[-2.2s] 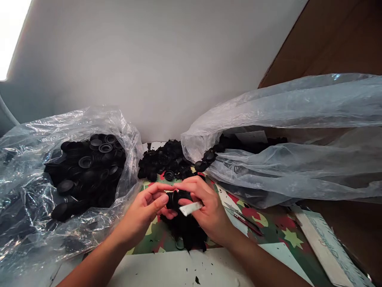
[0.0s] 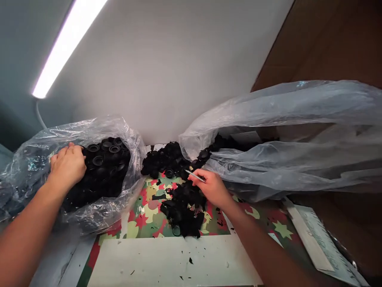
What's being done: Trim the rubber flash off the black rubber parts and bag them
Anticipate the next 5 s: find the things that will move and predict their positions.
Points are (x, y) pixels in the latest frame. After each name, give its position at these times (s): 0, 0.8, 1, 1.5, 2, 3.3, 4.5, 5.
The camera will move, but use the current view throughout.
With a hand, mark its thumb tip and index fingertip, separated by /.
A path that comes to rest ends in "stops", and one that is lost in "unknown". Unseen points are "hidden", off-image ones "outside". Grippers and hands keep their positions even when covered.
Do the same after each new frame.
white-handled trimming knife: (196, 176) (197, 174) (184, 188) (207, 189) (192, 221) (204, 195) (208, 188) (197, 218)
black ribbed rubber part: hidden (180, 178) (171, 184) (167, 189) (163, 192) (164, 187) (154, 186) (157, 184)
left hand: (85, 152)/(85, 151) (176, 185)/(177, 180) (176, 189)/(172, 180) (169, 194)/(173, 175) (167, 197)/(170, 170) (171, 189)/(157, 188) (162, 177)/(162, 183) (167, 180)/(162, 182)
right hand: (189, 174)/(192, 185) (183, 178)/(190, 184) (173, 185)/(181, 197) (198, 179)/(178, 188) (173, 196)/(170, 201) (182, 190)/(182, 197) (182, 183)/(187, 191) (176, 196)/(174, 202)

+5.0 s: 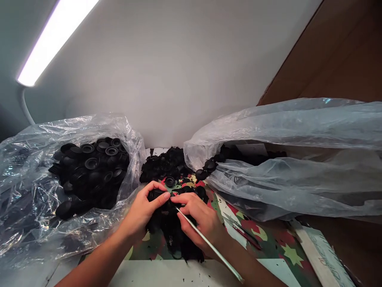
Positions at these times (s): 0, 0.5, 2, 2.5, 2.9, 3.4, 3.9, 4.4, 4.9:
white-handled trimming knife: (209, 244) (212, 235) (213, 214) (225, 218) (203, 250) (198, 252) (205, 223) (212, 202) (196, 214)
black ribbed rubber part: (160, 197) (164, 200) (166, 201) (169, 202) (165, 208) (166, 208) (171, 208) (163, 197) (172, 198)
left hand: (172, 193)/(165, 193) (172, 203)/(169, 193) (160, 183)/(166, 181) (175, 208)/(179, 194) (171, 213)/(180, 199) (171, 213)/(179, 199) (176, 213)/(178, 203) (173, 200)/(170, 195) (172, 202)/(177, 188)
right hand: (183, 213)/(180, 222) (186, 207)/(185, 214) (184, 212)/(189, 218) (191, 199)/(192, 208) (179, 215)/(172, 222) (179, 216)/(170, 221) (194, 196)/(186, 195) (201, 193)/(200, 200) (187, 196)/(180, 190)

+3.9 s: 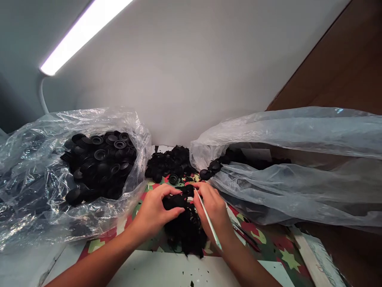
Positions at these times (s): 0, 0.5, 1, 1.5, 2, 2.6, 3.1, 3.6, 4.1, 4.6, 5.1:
white-handled trimming knife: (208, 218) (215, 200) (200, 209) (179, 216) (182, 221) (168, 262) (204, 193) (213, 187) (194, 209) (183, 207) (180, 211)
black ribbed rubber part: (175, 202) (169, 190) (177, 192) (173, 200) (171, 196) (160, 183) (181, 187) (186, 190) (184, 190) (178, 194) (175, 199)
left hand: (180, 207)/(182, 197) (178, 194)/(175, 189) (176, 196)/(182, 184) (173, 204)/(186, 192) (177, 194)/(180, 194) (174, 175)/(172, 180) (183, 189)/(183, 179) (183, 193)/(183, 183) (182, 189)/(184, 182) (173, 197)/(183, 175) (174, 202)/(183, 201)
right hand: (198, 192)/(190, 191) (205, 191)/(203, 196) (191, 192)/(185, 186) (175, 197)/(180, 205) (177, 196)/(182, 209) (176, 210)/(178, 227) (190, 188)/(190, 199) (192, 187)/(195, 200) (186, 195)/(185, 205) (176, 201)/(178, 189) (180, 195)/(181, 202)

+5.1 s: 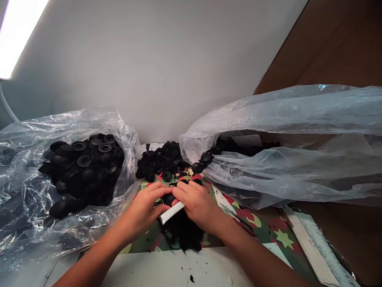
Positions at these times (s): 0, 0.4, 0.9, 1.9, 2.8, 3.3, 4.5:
white-handled trimming knife: (173, 211) (176, 224) (186, 199) (208, 183) (191, 207) (190, 208) (197, 203)
black ribbed rubber part: (167, 199) (166, 195) (163, 192) (90, 162) hidden hidden hidden
left hand: (166, 203)/(175, 200) (166, 193)/(166, 192) (166, 195)/(167, 186) (95, 161)/(99, 151) (146, 181)/(152, 180) (83, 185)/(82, 184) (80, 196)/(80, 192)
right hand: (172, 195)/(174, 202) (177, 195)/(178, 210) (173, 191)/(173, 201) (185, 182)/(189, 189) (187, 212)/(193, 212) (185, 214)/(194, 214) (195, 216)/(195, 209)

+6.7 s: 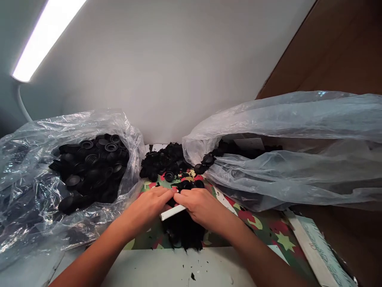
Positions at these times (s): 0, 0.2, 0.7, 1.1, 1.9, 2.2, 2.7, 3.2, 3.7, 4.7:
white-handled trimming knife: (174, 211) (176, 221) (171, 239) (194, 200) (205, 190) (195, 208) (175, 204) (173, 220) (184, 205) (202, 190)
black ribbed rubber part: (171, 203) (168, 203) (155, 185) (167, 192) (176, 183) (172, 191) (169, 195) (167, 196) (165, 188) (165, 188)
left hand: (169, 203)/(175, 209) (172, 201)/(176, 206) (155, 173)/(159, 178) (165, 189)/(170, 186) (170, 185)/(169, 177) (174, 194)/(171, 180) (166, 204)/(178, 182) (170, 196)/(173, 195) (165, 188)/(163, 179) (164, 182)/(171, 180)
right hand: (184, 200)/(181, 209) (175, 204)/(180, 214) (174, 209)/(178, 224) (178, 195)/(174, 205) (179, 190)/(179, 197) (179, 195)/(174, 196) (177, 195)/(172, 190) (179, 200)/(176, 206) (175, 198)/(171, 203) (189, 181)/(193, 201)

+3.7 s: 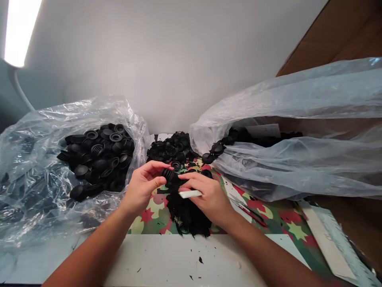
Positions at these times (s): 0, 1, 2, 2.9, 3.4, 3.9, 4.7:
white-handled trimming knife: (190, 194) (209, 179) (196, 178) (200, 172) (214, 181) (179, 194) (181, 215)
black ribbed rubber part: (170, 177) (171, 177) (91, 138) hidden hidden hidden hidden
black ribbed rubber part: hidden hidden hidden (182, 175) (176, 179) (177, 182) (172, 183)
left hand: (171, 177)/(168, 168) (170, 171)/(177, 169) (91, 137)/(96, 134) (180, 175)/(174, 179) (176, 184)/(179, 163) (165, 184)/(187, 167) (175, 172)/(176, 177)
right hand: (181, 187)/(177, 191) (195, 170)/(200, 189) (195, 180)/(192, 180) (183, 179)/(188, 182) (203, 171)/(189, 169) (181, 182)/(181, 184) (179, 189)/(186, 204)

